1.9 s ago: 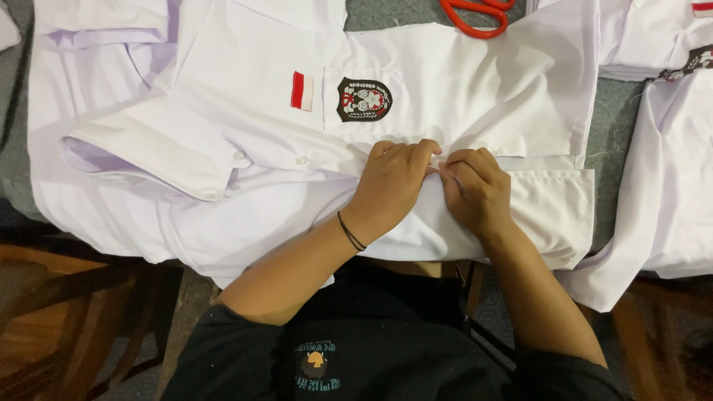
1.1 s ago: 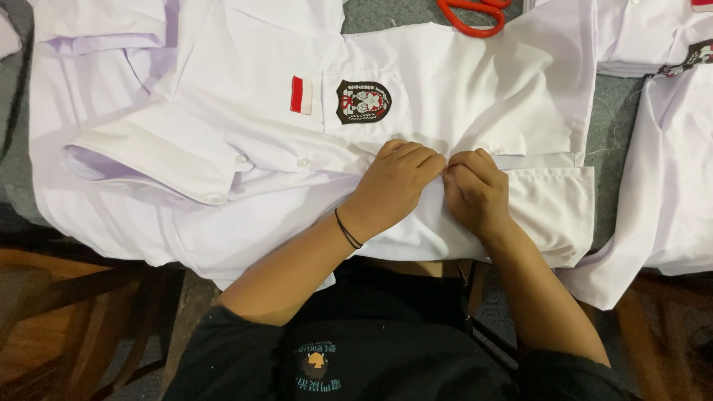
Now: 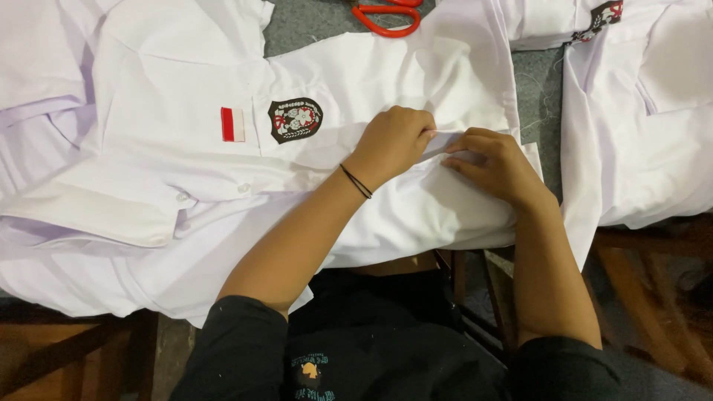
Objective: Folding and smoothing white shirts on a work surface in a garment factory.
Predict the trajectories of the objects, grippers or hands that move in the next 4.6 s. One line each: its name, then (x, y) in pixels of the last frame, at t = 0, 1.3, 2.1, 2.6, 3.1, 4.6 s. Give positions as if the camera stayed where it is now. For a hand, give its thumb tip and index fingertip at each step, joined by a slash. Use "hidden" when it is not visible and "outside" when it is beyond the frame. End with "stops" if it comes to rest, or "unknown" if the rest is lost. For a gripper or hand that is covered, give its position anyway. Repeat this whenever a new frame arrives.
left hand: (429, 132)/(427, 138) (442, 157)/(441, 145) (434, 153)/(434, 147) (431, 151)/(437, 153) (434, 155)/(438, 143) (426, 154)/(426, 152)

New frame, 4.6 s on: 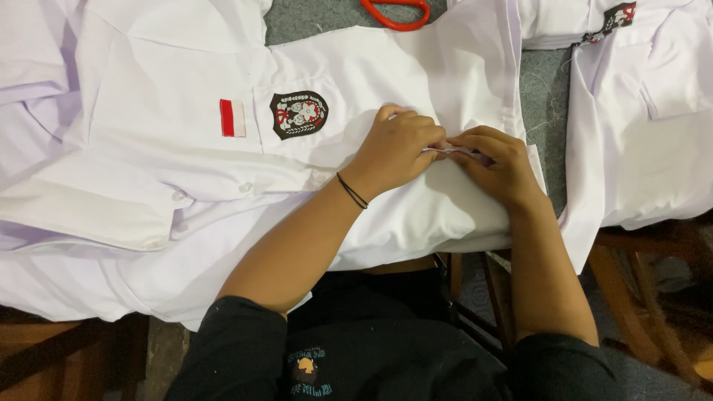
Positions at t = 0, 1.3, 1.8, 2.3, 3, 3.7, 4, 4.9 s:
left hand: (437, 154)/(437, 152) (439, 158)/(435, 152) (442, 156)/(437, 158) (445, 153)/(438, 153) (435, 153)/(442, 151) (441, 154)/(443, 151) (441, 149)/(444, 146) (443, 142)/(448, 141)

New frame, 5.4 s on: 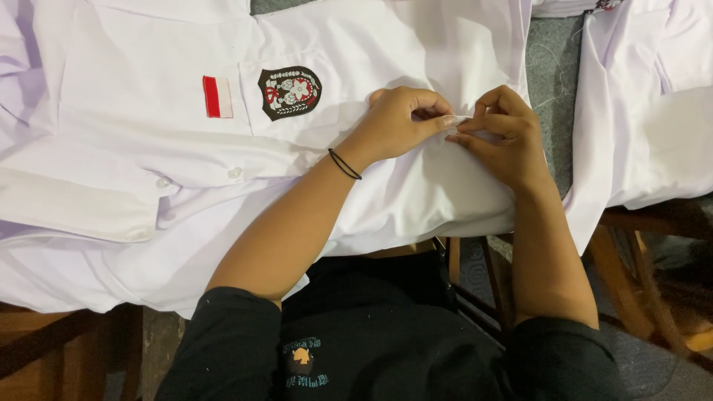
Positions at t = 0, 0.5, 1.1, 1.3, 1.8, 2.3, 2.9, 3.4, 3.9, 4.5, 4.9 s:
white short-sleeved shirt with crest and flag patch: (305, 163) (305, 162) (308, 164) (309, 164) (310, 162) (311, 161) (314, 161) (314, 160) (315, 160) (314, 155) (319, 154)
left hand: (450, 122)/(454, 120) (455, 140)/(452, 124) (448, 131)/(447, 120) (443, 129)/(444, 124) (431, 121)/(440, 119) (429, 116)/(435, 120) (430, 122)/(447, 128) (411, 118)/(449, 128) (402, 130)/(421, 150) (409, 129)/(429, 151) (408, 131)/(440, 146)
right hand: (455, 133)/(458, 127) (453, 130)/(458, 127) (453, 134)/(467, 118) (454, 133)/(456, 121) (456, 130)/(459, 127) (455, 130)/(457, 128) (454, 128)/(458, 135) (465, 135)/(463, 135) (456, 138)/(451, 135) (446, 152)/(435, 148) (451, 156)/(441, 146)

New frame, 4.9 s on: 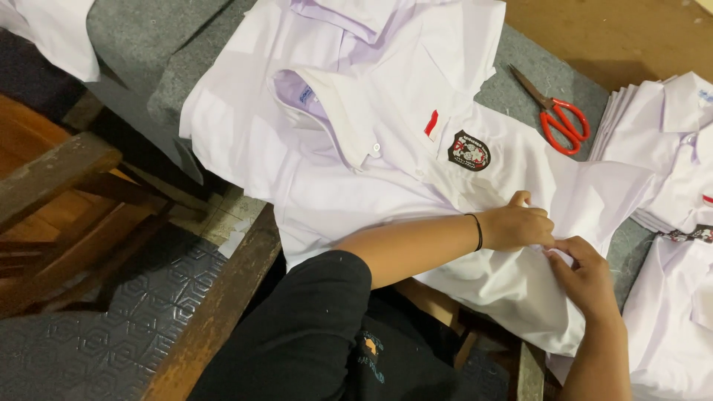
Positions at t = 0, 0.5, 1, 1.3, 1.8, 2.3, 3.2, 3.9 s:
white short-sleeved shirt with crest and flag patch: (448, 198) (448, 199) (444, 201) (445, 204) (483, 256) (489, 238) (486, 246) (464, 243)
left hand: (521, 223)/(538, 246) (515, 242)/(533, 234) (363, 211)/(377, 188) (319, 193)/(306, 148) (330, 112)/(381, 57) (462, 46)/(536, 25) (392, 206)/(404, 180) (517, 157)/(516, 127)
right hand: (553, 255)/(547, 246) (542, 240)/(534, 224) (493, 135)/(512, 120) (507, 142)/(517, 142) (673, 307)/(654, 288) (564, 327)/(557, 319) (586, 283)/(607, 255) (564, 227)/(549, 213)

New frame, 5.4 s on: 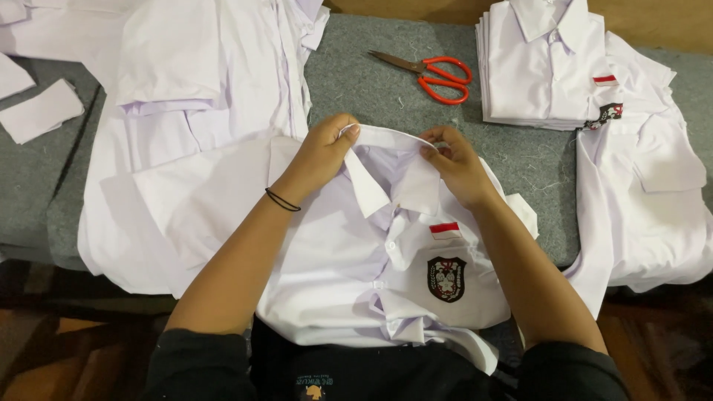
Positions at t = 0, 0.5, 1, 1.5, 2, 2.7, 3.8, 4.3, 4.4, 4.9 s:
white short-sleeved shirt with crest and flag patch: (384, 247) (381, 262) (383, 261) (384, 264) (384, 267) (383, 265) stops
left hand: (354, 126)/(362, 135) (408, 138)/(410, 137) (408, 129)/(397, 144) (397, 161)/(385, 172) (404, 158)/(398, 172) (408, 199)/(413, 181) (394, 175)/(397, 170) (360, 189)/(357, 147) (353, 193)/(339, 168) (352, 166)/(360, 169)
right hand: (423, 148)/(423, 140) (421, 159)/(417, 153) (421, 162)/(418, 175) (417, 180)/(425, 204) (414, 186)/(426, 213) (425, 180)/(423, 187) (410, 204)/(428, 180) (432, 197)/(432, 194) (433, 199)/(434, 197) (408, 169)/(414, 171)

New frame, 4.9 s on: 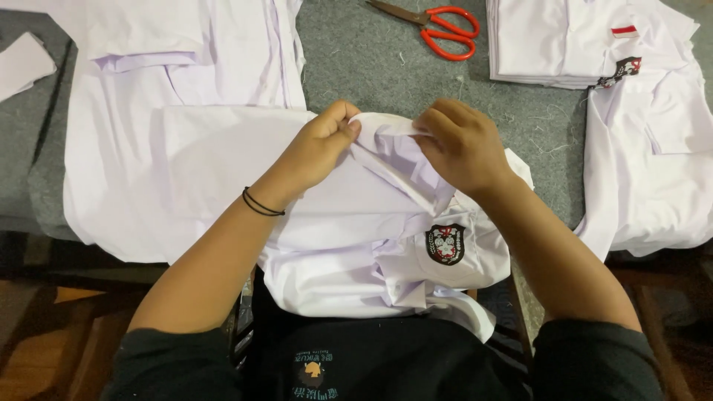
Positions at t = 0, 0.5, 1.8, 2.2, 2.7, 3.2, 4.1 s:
left hand: (352, 126)/(362, 131) (371, 158)/(368, 129) (374, 155)/(389, 143) (370, 142)/(377, 136) (377, 157)/(375, 130) (378, 159)/(388, 137) (372, 129)/(361, 107)
right hand: (413, 130)/(420, 131) (449, 128)/(449, 133) (439, 97)/(439, 111) (445, 95)/(441, 103) (404, 113)/(401, 120) (411, 106)/(399, 109) (420, 91)/(422, 94)

